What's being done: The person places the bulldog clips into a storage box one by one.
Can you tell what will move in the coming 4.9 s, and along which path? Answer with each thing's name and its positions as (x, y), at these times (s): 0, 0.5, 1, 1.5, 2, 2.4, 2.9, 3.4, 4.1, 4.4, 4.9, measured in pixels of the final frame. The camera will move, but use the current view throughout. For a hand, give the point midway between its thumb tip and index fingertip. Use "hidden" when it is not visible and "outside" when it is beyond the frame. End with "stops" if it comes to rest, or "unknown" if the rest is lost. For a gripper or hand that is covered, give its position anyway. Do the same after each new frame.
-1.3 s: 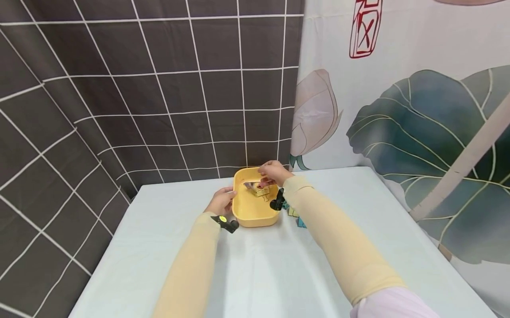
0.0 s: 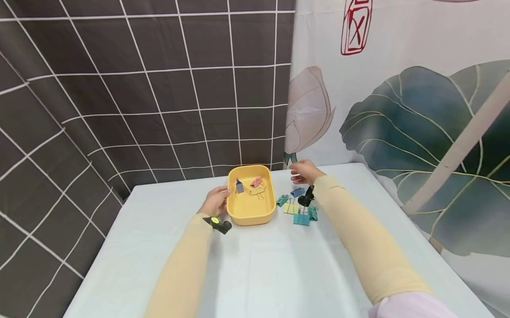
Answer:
blue bulldog clip: (298, 192) (298, 192) (298, 192) (298, 192) (296, 192) (295, 191) (295, 186) (290, 178) (273, 175) (266, 177) (265, 191)
right hand: (296, 166) (307, 172) (306, 178) (306, 182) (306, 186) (305, 185) (306, 179) (299, 170) (281, 165) stops

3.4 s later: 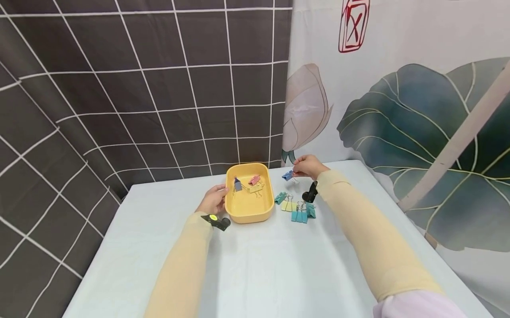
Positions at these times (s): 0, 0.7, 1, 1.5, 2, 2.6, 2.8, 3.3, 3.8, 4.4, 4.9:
blue bulldog clip: (288, 176) (271, 173) (264, 175) (263, 189) stops
right hand: (297, 168) (279, 163) (273, 164) (276, 163) (287, 165) (302, 169) (307, 173) (311, 182) (311, 187) (309, 191) (306, 189)

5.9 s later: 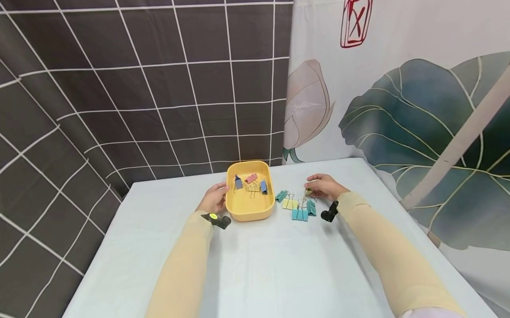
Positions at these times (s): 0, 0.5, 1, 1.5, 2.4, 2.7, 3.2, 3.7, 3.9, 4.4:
small yellow bulldog clip: (308, 192) (305, 184) (295, 181) (286, 178) (266, 175) (263, 175) (260, 182) stops
right hand: (310, 183) (307, 176) (298, 170) (288, 167) (269, 165) (267, 164) (271, 160) (278, 160) (283, 161) (301, 163)

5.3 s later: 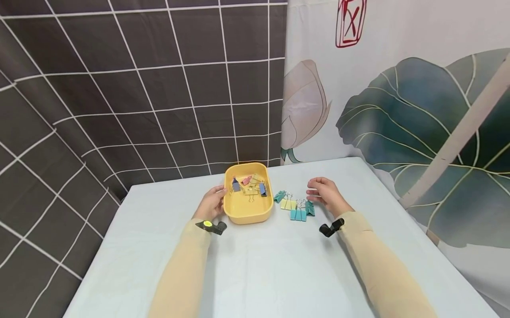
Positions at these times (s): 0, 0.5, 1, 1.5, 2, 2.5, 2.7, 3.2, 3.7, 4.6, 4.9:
yellow storage box: (248, 193) (248, 195) (248, 197) (248, 200) (248, 202) (248, 203) (248, 204) stops
left hand: (228, 188) (228, 189) (228, 191) (228, 194) (228, 195) (227, 196) (227, 197) stops

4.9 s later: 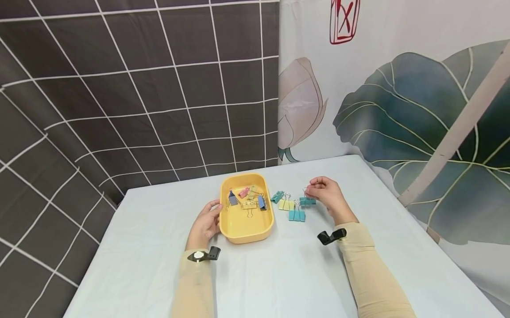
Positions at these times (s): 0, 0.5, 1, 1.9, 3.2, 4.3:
teal bulldog clip: (308, 201) (302, 197) (298, 196) (275, 198) (262, 208) (259, 222)
right hand: (312, 187) (308, 184) (302, 185) (279, 187) (262, 193) (268, 188)

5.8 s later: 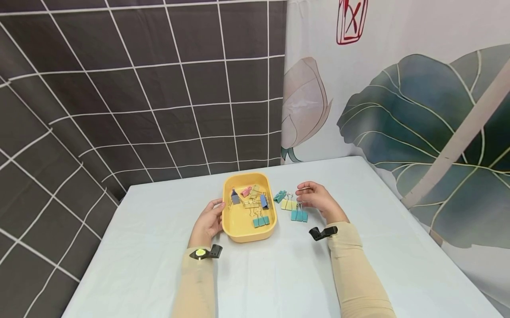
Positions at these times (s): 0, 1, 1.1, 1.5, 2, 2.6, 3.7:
large teal bulldog clip: (300, 216) (300, 216) (300, 216) (300, 215) (299, 214) (302, 212) (298, 205)

